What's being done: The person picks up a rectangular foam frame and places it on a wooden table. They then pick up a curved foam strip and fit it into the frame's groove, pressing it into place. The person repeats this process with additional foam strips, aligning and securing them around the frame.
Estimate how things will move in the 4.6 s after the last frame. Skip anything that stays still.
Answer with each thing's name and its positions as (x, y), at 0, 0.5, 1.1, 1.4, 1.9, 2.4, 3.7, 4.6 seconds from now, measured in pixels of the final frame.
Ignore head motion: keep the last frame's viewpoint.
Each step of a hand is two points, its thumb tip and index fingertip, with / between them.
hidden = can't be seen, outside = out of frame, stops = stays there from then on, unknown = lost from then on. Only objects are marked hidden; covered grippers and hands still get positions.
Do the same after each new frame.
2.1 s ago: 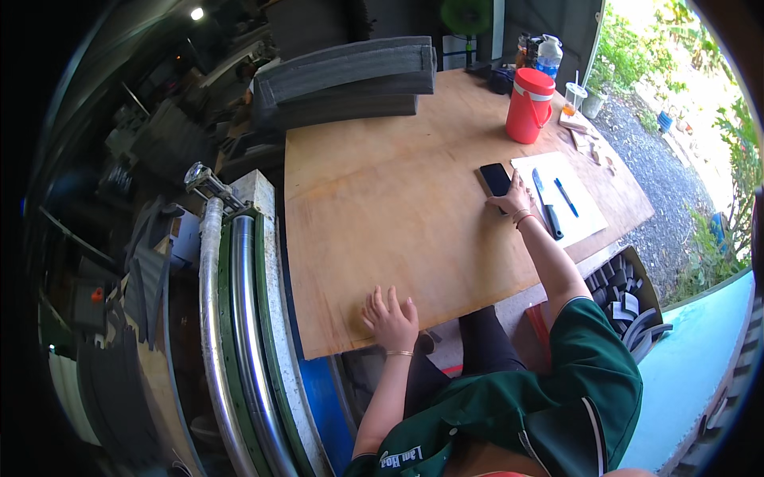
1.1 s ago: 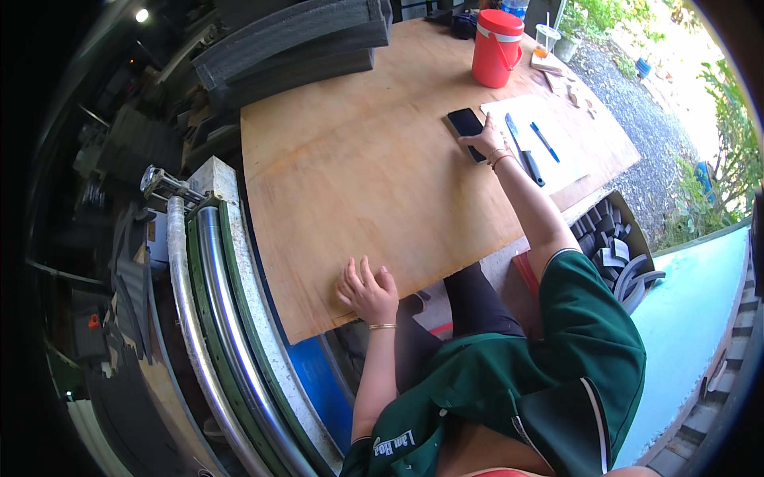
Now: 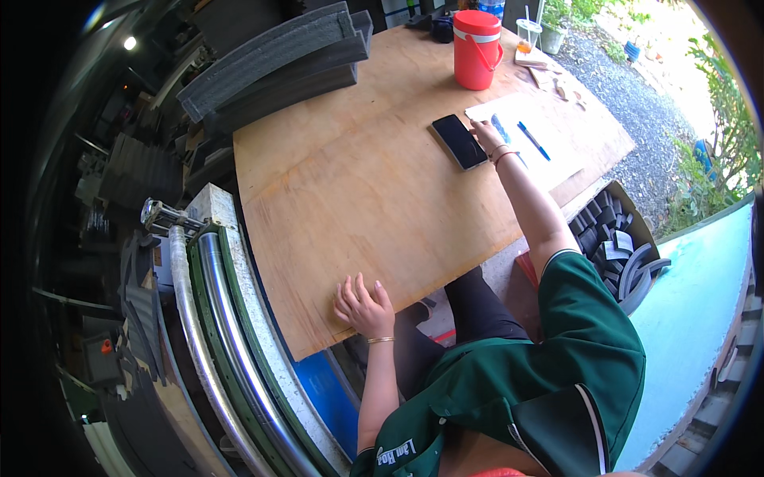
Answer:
rectangular dark grey foam tray with four walls: (267, 52) (267, 52) (267, 52) (267, 52) (267, 52) (258, 27) (352, 222) (356, 229)
right hand: (468, 119)/(473, 122) (471, 117)/(474, 121) (435, 69)/(443, 41) (348, 56)/(313, 10) (306, 49)/(261, 32) (307, 14)/outside (426, 332)/(420, 315) (488, 233)/(488, 208)

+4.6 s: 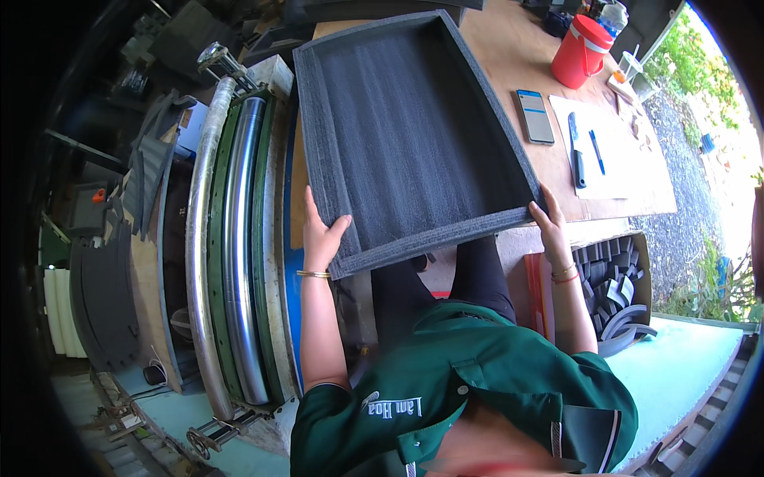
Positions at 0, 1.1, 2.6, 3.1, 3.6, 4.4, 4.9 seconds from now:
rectangular dark grey foam tray with four walls: (412, 143) (416, 155) (417, 149) (419, 150) (403, 139) (431, 98) (410, 85)
left hand: (347, 216)/(306, 187) (477, 224)/(479, 218) (357, 167)/(308, 145) (335, 178)/(305, 156) (332, 187)/(287, 162) (281, 211)/(220, 187) (292, 190)/(227, 168)
right hand: (531, 203)/(538, 183) (511, 170)/(526, 168) (494, 143)/(515, 133) (512, 141)/(510, 137) (499, 133)/(517, 110) (600, 6)/outside unknown

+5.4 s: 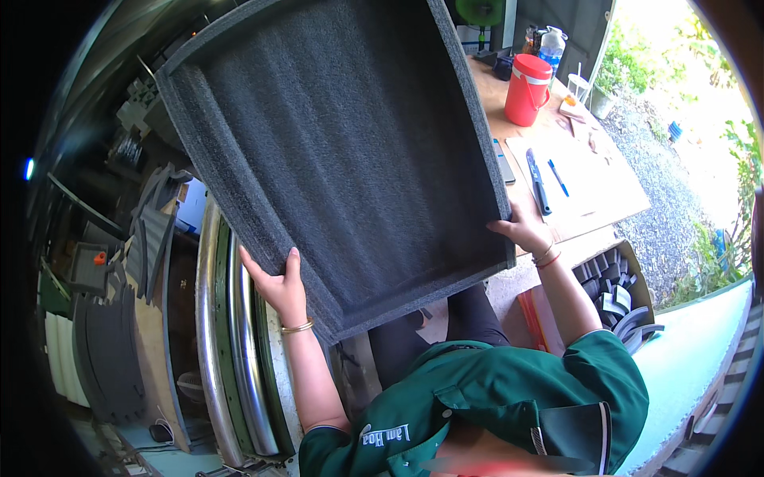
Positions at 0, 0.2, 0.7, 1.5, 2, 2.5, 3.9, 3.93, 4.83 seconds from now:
rectangular dark grey foam tray with four walls: (346, 161) (340, 153) (437, 148) (268, 29) (248, 102) stops
dark grey foam panel with two raised sides: (362, 63) (362, 63) (362, 63) (362, 63) (362, 63) (361, 63) (374, 73) (378, 74) (387, 219)
left hand: (291, 249)/(237, 243) (291, 266)/(246, 244) (381, 352)/(337, 282) (198, 77)/(212, 82) (365, 188)/(352, 169) (365, 187)/(351, 174) (369, 162)/(388, 159) (371, 168)/(387, 164) (322, 275)/(299, 255)
right hand: (488, 228)/(488, 192) (499, 225)/(488, 195) (554, 233)/(547, 209) (601, 174)/(584, 163) (450, 66)/(451, 39) (416, 61)/(430, 48) (400, 218)/(378, 210) (400, 226)/(378, 218) (491, 248)/(495, 232)

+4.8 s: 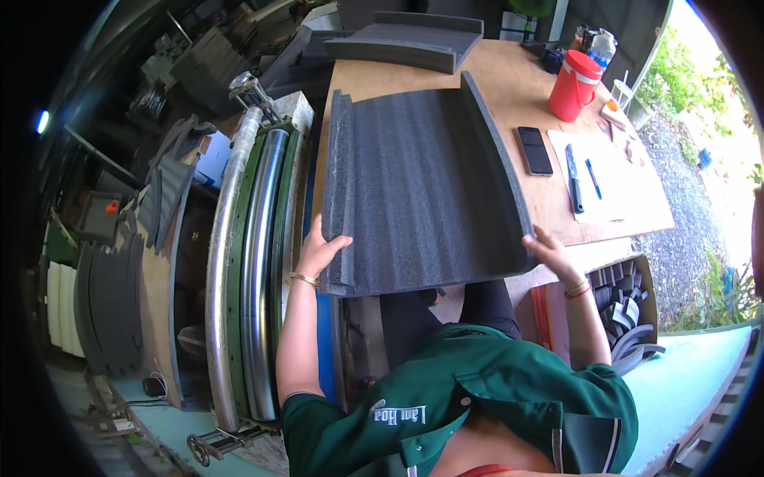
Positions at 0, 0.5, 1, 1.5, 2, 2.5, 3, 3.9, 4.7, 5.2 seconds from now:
left hand: (346, 239)/(324, 216) (351, 209)/(317, 192) (358, 168)/(335, 154) (351, 131)/(340, 128) (343, 124)/(338, 129) (343, 128)/(338, 124) (342, 122)/(340, 127) (345, 109)/(343, 113) (348, 133)/(342, 136) (339, 143)/(335, 139)
right hand: (523, 236)/(527, 220) (519, 238)/(534, 195) (492, 223)/(484, 172) (420, 178)/(425, 157) unknown

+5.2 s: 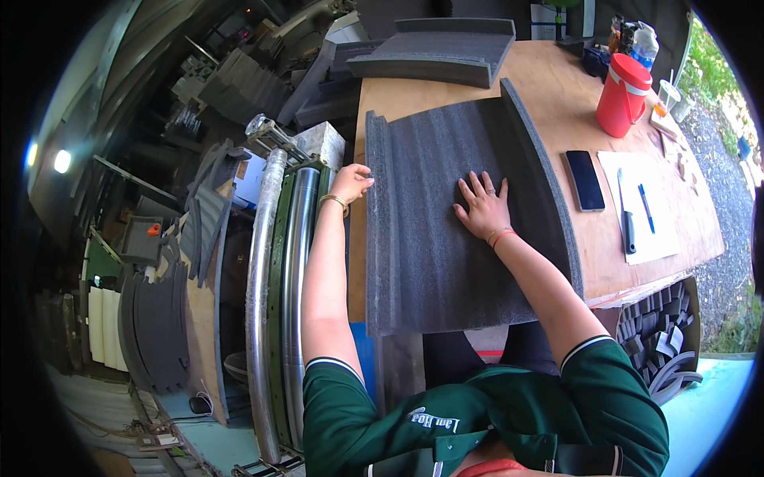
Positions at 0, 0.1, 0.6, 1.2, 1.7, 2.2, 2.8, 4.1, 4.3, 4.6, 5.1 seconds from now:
left hand: (372, 180)/(368, 174) (376, 179)/(369, 176) (358, 158)/(358, 161) (380, 192)/(373, 192) (378, 196)/(370, 197) (379, 207)/(371, 208) (378, 211)/(370, 206) (299, 312)/(292, 303) (322, 315)/(314, 307) (367, 317)/(360, 311) (314, 333)/(312, 333)

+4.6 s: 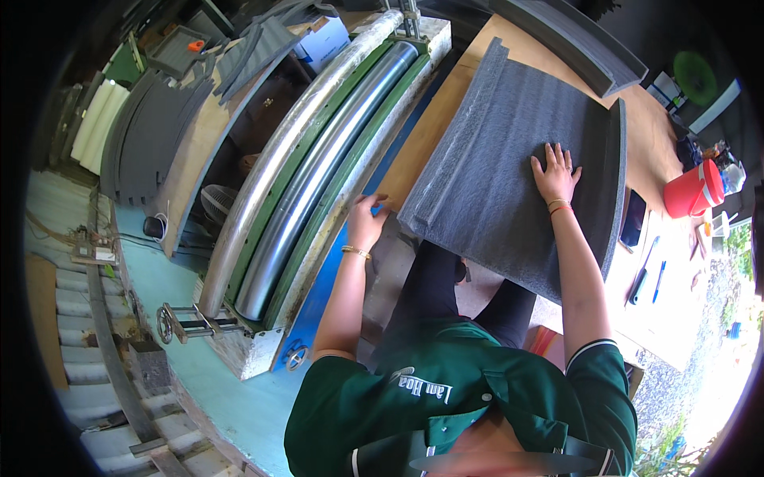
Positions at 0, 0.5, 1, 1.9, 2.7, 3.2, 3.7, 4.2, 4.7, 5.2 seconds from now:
dark grey foam panel with two raised sides: (525, 171) (525, 169) (527, 168) (537, 170) (539, 158) stops
left hand: (386, 206)/(384, 197) (336, 189)/(334, 188) (335, 204)/(326, 194) (424, 225)/(426, 179) (419, 207)/(411, 166) (411, 202)/(404, 165) (414, 202)/(409, 166) (441, 210)/(420, 170) (446, 205)/(433, 172) (449, 192)/(422, 158)
right hand: (535, 160)/(550, 145) (540, 162)/(553, 147) (540, 163)/(552, 148) (565, 294)/(605, 270) (556, 287)/(593, 261) (561, 283)/(592, 259) (563, 281)/(595, 259) (566, 282)/(603, 257) (559, 282)/(593, 255) (580, 271)/(611, 253)

